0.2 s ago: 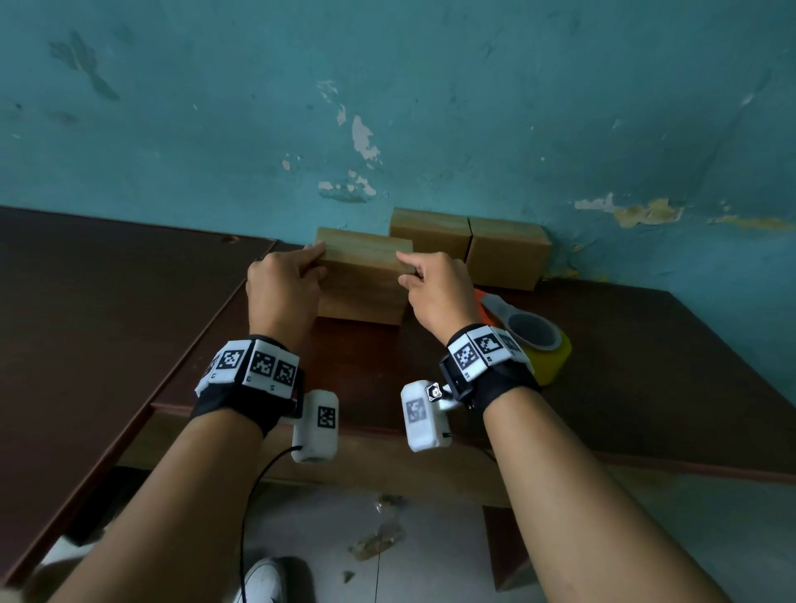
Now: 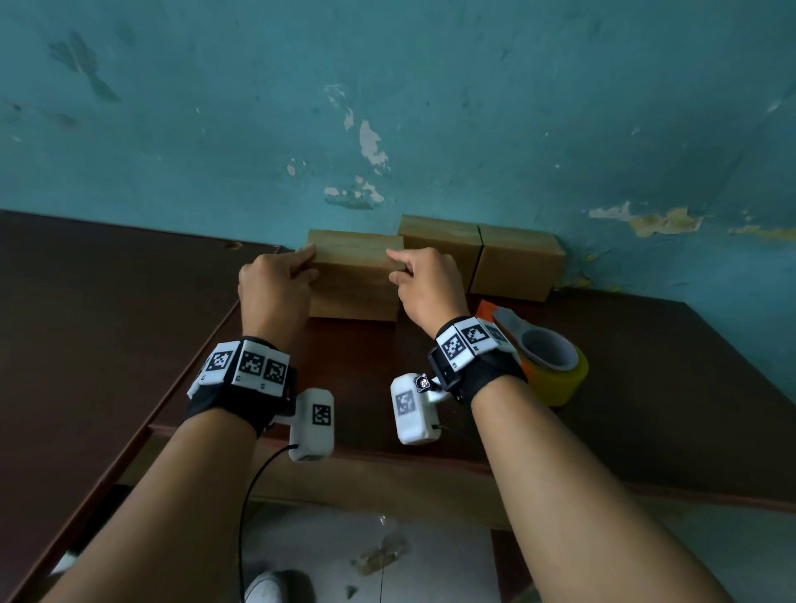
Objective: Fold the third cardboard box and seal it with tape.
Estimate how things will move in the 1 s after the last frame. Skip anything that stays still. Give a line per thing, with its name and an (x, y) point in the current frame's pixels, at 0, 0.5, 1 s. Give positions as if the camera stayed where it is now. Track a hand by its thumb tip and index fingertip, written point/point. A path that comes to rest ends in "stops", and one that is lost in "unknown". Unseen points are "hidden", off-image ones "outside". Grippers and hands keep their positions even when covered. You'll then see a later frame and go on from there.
brown cardboard box: (354, 275) (349, 259) (356, 248)
left hand: (311, 270)/(308, 245) (310, 252)/(308, 231) (322, 260)/(313, 228)
right hand: (399, 270)/(396, 242) (388, 257)/(385, 233) (382, 244)/(384, 226)

